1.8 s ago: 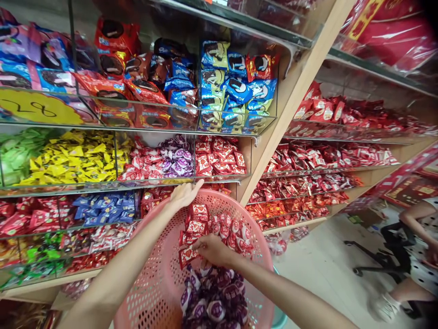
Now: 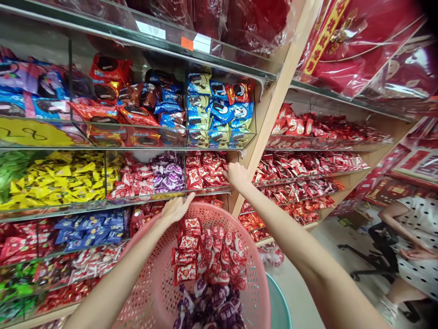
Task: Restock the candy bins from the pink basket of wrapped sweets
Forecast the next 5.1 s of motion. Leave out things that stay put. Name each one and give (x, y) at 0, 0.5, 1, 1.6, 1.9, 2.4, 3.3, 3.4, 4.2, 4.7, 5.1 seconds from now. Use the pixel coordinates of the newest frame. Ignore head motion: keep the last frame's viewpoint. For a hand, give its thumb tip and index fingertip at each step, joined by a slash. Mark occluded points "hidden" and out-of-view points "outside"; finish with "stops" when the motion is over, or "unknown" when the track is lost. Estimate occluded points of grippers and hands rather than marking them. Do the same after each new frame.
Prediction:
pink plastic basket: (191, 276) (190, 281) (188, 286) (188, 287) (188, 285) (191, 275) (192, 273) (192, 274) (188, 286) stops
red and white candy packet: hidden hidden (189, 241) (184, 268) (184, 268) (187, 269) stops
red and white candy packet: hidden hidden hidden hidden hidden hidden (222, 160) (222, 158) (205, 233) (185, 246) (199, 230)
right hand: (225, 170)/(229, 169) (233, 166)/(234, 167) (207, 233)/(210, 239) (190, 278)/(191, 276) (190, 277)/(190, 276) (209, 189)/(211, 190) (225, 158)/(223, 161) (228, 158)/(226, 161) (208, 230)/(209, 233) (179, 250)/(183, 247) (203, 236)/(200, 225)

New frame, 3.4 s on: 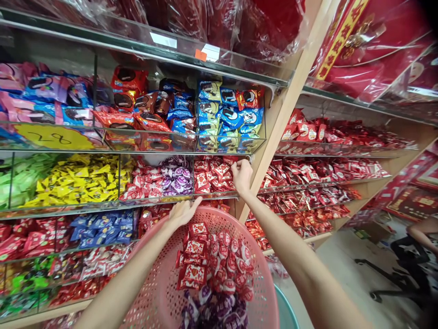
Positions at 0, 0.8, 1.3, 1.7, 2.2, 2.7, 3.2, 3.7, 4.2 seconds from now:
pink plastic basket: (198, 280) (194, 292) (193, 292) (194, 292) (194, 291) stops
red and white candy packet: (231, 163) (212, 238) (192, 250) (206, 235) (199, 231) (201, 231) (193, 230) stops
right hand: (236, 163)/(234, 166) (216, 236)/(217, 238) (186, 255)/(190, 252) (210, 241)/(207, 229) (206, 238)/(201, 225) (204, 238)/(204, 223) (197, 237)/(190, 222) (198, 233)/(197, 224) (198, 236)/(199, 228)

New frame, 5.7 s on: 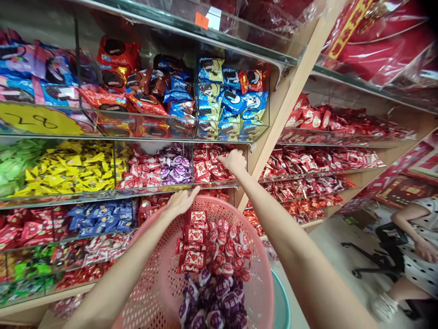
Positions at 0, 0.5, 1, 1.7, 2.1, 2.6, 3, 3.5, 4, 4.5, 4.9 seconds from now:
red and white candy packet: (224, 159) (229, 172) (198, 212) stops
red and white candy packet: hidden hidden hidden hidden hidden hidden hidden (230, 165) (232, 181) (198, 229) (197, 231)
right hand: (219, 156)/(232, 154) (230, 172)/(231, 171) (199, 212)/(206, 210) (203, 213)/(209, 210) (195, 221)/(194, 219) (197, 220)/(197, 217) (221, 181)/(219, 174) (228, 171)/(226, 155) (238, 181)/(239, 180) (203, 227)/(206, 226) (202, 232)/(205, 230)

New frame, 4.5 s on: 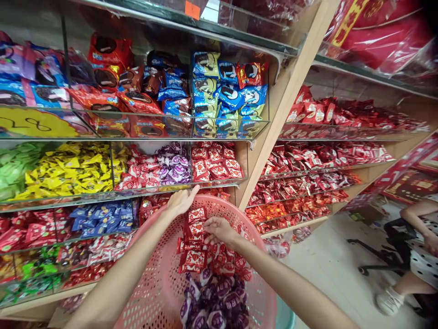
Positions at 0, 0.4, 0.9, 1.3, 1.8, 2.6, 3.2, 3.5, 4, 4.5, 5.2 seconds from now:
pink plastic basket: (196, 271) (195, 272) (195, 272) (195, 271) (195, 271) (196, 265) (198, 260) (198, 262) (193, 277) stops
red and white candy packet: hidden hidden hidden hidden hidden hidden hidden hidden (223, 189) (209, 257) (194, 258)
right hand: (203, 227)/(206, 225) (202, 232)/(206, 229) (206, 236)/(206, 228) (209, 233)/(206, 229) (210, 233)/(207, 229) (222, 179)/(219, 179) (196, 155)/(193, 143) (199, 152)/(195, 147) (217, 192)/(217, 188) (207, 245)/(209, 244) (206, 253)/(198, 254)

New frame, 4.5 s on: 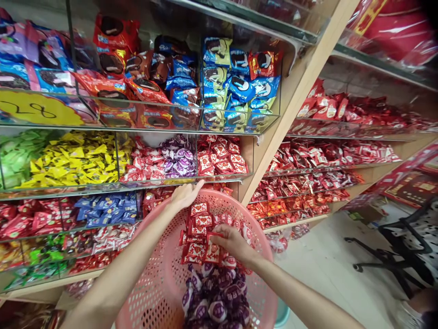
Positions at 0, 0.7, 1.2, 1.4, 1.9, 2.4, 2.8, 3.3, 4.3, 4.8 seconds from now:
pink plastic basket: (197, 267) (197, 266) (196, 266) (197, 265) (199, 257) (201, 255) (201, 257) (198, 263) stops
red and white candy packet: (213, 249) (197, 250) (194, 252) (191, 253) (198, 251) (198, 251) (198, 251) (198, 251) hidden hidden
red and white candy packet: hidden hidden hidden hidden hidden (217, 147) (220, 147) (220, 208) (201, 249) (200, 248)
right hand: (211, 238)/(212, 237) (209, 246)/(201, 246) (200, 257)/(199, 253) (197, 264)/(194, 254) (209, 194)/(211, 194) (215, 149)/(221, 146) (217, 148)/(223, 145) (229, 202)/(228, 198) (209, 255)/(206, 243) (209, 257)/(205, 242)

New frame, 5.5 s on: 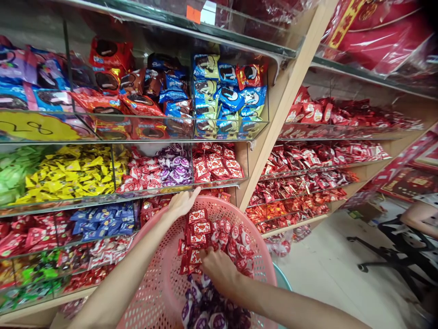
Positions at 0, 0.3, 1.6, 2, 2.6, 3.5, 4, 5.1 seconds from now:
red and white candy packet: hidden hidden hidden hidden hidden (205, 218) (203, 248) (201, 252)
right hand: (213, 266)/(205, 263) (211, 263)/(205, 260) (204, 234)/(209, 231) (233, 159)/(227, 155) (230, 156)/(228, 156) (214, 216)/(218, 216) (212, 242)/(212, 240) (210, 262)/(209, 250)

